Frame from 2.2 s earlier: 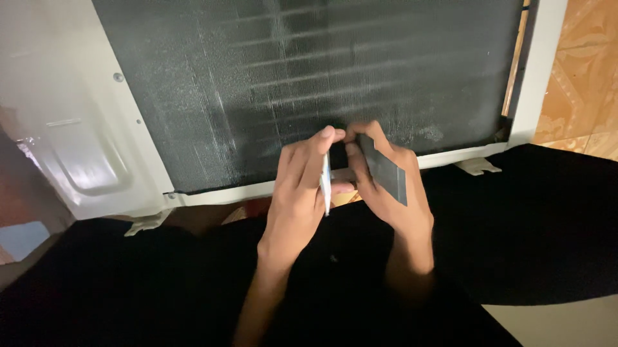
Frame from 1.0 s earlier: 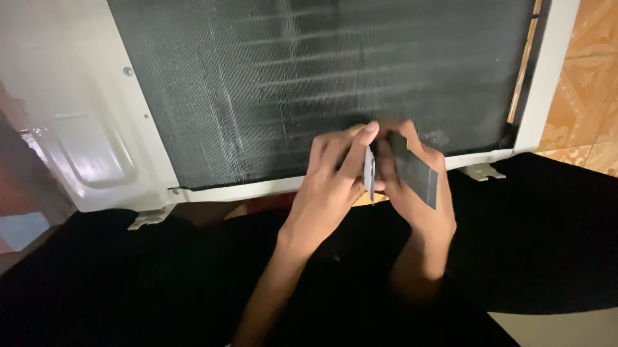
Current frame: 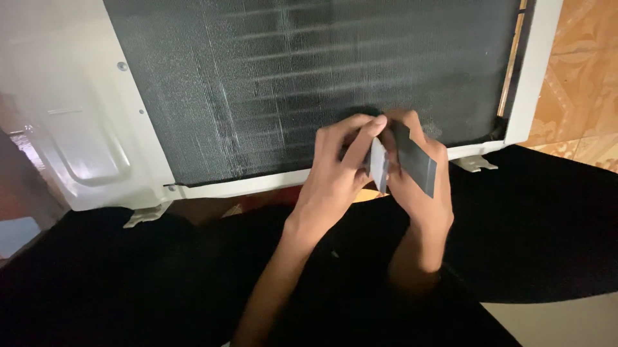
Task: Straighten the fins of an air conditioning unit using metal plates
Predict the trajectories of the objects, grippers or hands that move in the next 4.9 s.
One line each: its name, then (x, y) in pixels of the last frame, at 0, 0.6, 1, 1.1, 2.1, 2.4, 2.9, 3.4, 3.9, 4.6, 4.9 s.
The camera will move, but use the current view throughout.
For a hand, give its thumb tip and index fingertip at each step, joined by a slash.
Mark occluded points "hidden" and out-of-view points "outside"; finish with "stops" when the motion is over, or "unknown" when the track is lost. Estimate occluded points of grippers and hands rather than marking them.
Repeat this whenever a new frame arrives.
metal plate with white tape and blue mark: (379, 160) (326, 172) (126, 194) (116, 196) (140, 156) (142, 158) (145, 164) (149, 166) (149, 164) stops
notched gray metal plate: (413, 158) (506, 168) (426, 143) (402, 141) (304, 131) (302, 131) stops
left hand: (375, 173)/(383, 122) (375, 180)/(337, 133) (172, 170)/(124, 152) (161, 172)/(120, 150) (185, 145)/(161, 122) (189, 145)/(163, 122) (194, 146)/(166, 124) stops
right hand: (389, 146)/(387, 118) (486, 144)/(484, 135) (390, 121)/(421, 105) (361, 128)/(396, 103) (291, 138)/(300, 107) (288, 137)/(298, 109) stops

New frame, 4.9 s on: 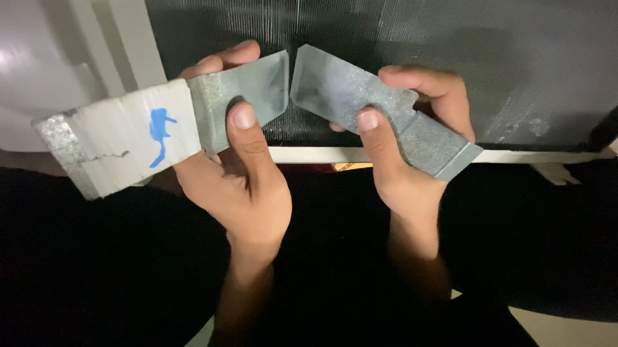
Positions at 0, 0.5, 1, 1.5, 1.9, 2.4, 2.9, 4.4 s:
notched gray metal plate: (385, 110) (383, 110) (388, 107) (384, 108) (393, 103) (385, 105) (389, 100) (394, 77)
right hand: (362, 114)/(394, 80) (359, 114)/(392, 82) (366, 115)/(399, 76) (362, 117)/(391, 80) (373, 111)/(406, 75) (362, 108)/(393, 74) (365, 100)/(399, 65) (380, 74)/(405, 34)

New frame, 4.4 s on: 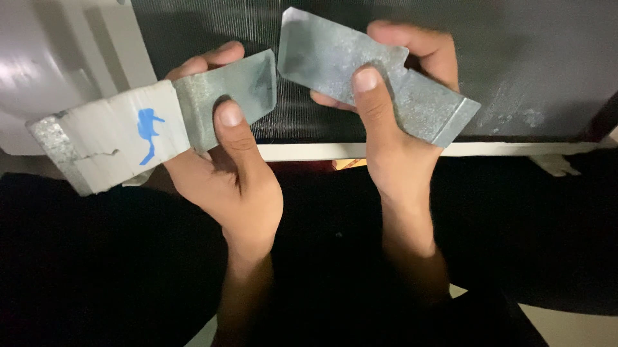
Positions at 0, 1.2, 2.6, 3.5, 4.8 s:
metal plate with white tape and blue mark: (167, 120) (172, 112) (174, 110) (173, 107) (177, 105)
notched gray metal plate: (378, 76) (374, 84) (376, 90) (372, 96) (363, 109)
left hand: (230, 105)/(196, 65) (231, 102)/(197, 58) (234, 98)/(200, 56) (233, 96)/(200, 55) (235, 92)/(207, 52)
right hand: (362, 74)/(387, 33) (354, 84)/(377, 48) (342, 97)/(371, 58) (341, 102)/(367, 64) (336, 119)/(353, 79)

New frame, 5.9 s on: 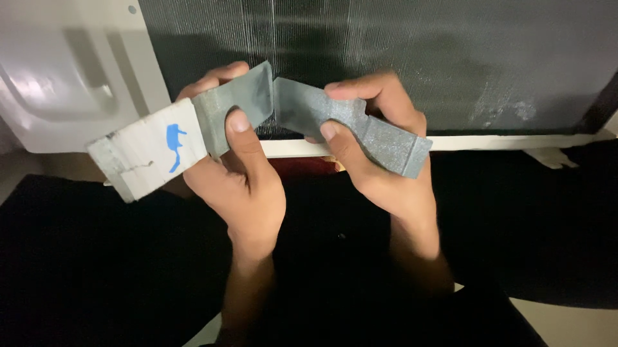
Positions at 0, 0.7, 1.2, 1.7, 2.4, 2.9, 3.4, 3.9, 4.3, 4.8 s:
metal plate with white tape and blue mark: (190, 131) (198, 142) (181, 150) (212, 156) (195, 152) (156, 186) (173, 158) (175, 139) (145, 160) (170, 141)
notched gray metal plate: (351, 124) (351, 125) (455, 143) (426, 158) (423, 151) (421, 160) (409, 161) (403, 153) (423, 185) (386, 167)
left hand: (241, 113)/(218, 79) (249, 127)/(239, 98) (221, 129)/(185, 96) (236, 126)/(207, 99) (247, 127)/(221, 91) (223, 143)/(187, 111) (225, 124)/(194, 90) (228, 123)/(197, 84) (212, 127)/(169, 89) (222, 122)/(193, 79)
right hand: (327, 132)/(336, 100) (329, 133)/(333, 102) (382, 112)/(398, 90) (385, 110)/(385, 98) (376, 110)/(378, 88) (372, 119)/(373, 103) (369, 116)/(367, 101) (366, 107)/(357, 90) (371, 132)/(366, 122) (354, 121)/(348, 105)

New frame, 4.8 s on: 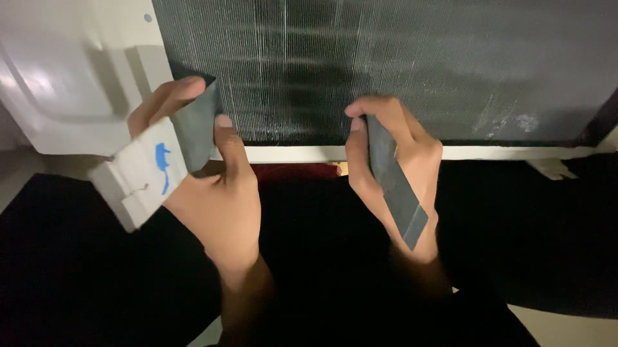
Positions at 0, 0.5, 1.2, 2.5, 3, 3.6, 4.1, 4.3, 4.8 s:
metal plate with white tape and blue mark: (172, 150) (230, 184) (280, 161) (327, 166) (322, 178) (303, 189) (291, 169) (303, 163) (295, 165)
notched gray metal plate: (392, 177) (393, 181) (425, 174) (406, 172) (424, 182) (438, 188) (447, 177) (438, 160) (454, 174)
left hand: (226, 130)/(198, 87) (288, 146)/(261, 114) (318, 133)/(308, 98) (341, 133)/(345, 98) (339, 134)/(343, 112) (330, 132)/(331, 114) (324, 121)/(320, 98) (325, 115)/(329, 99) (328, 116)/(328, 96)
right hand: (360, 130)/(355, 113) (353, 130)/(351, 118) (380, 124)/(376, 107) (368, 129)/(368, 114) (373, 130)/(379, 119) (383, 126)/(394, 118) (386, 123)/(390, 112) (396, 111)/(398, 99) (400, 118)/(404, 110)

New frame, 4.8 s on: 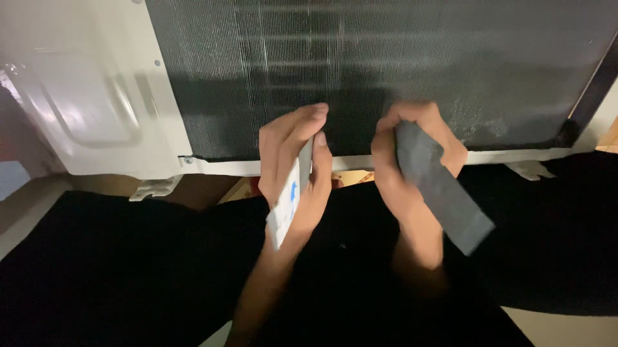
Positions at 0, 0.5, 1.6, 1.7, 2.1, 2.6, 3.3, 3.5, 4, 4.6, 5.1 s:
metal plate with white tape and blue mark: (295, 179) (301, 163) (288, 193) (279, 169) (268, 157) (266, 151) stops
notched gray metal plate: (437, 181) (395, 162) (413, 183) (418, 174) (446, 151) (440, 131) (413, 125) (409, 124) (398, 124) (395, 126) (392, 131)
left hand: (322, 135)/(320, 118) (322, 137)/(318, 110) (323, 143)/(319, 125) (326, 141)/(318, 115) (325, 140)/(303, 118) (322, 134)/(300, 115) (322, 132)/(305, 111) (323, 131)/(305, 111) (320, 130)/(302, 112) (312, 136)/(301, 113) (309, 135)/(301, 113)
right hand: (387, 134)/(388, 127) (367, 129)/(368, 111) (363, 141)/(364, 132) (361, 136)/(367, 125) (373, 120)/(418, 99) (375, 116)/(406, 98) (379, 117)/(389, 85) (373, 118)/(383, 90) (362, 120)/(372, 92) (359, 121)/(370, 93) (357, 125)/(369, 98)

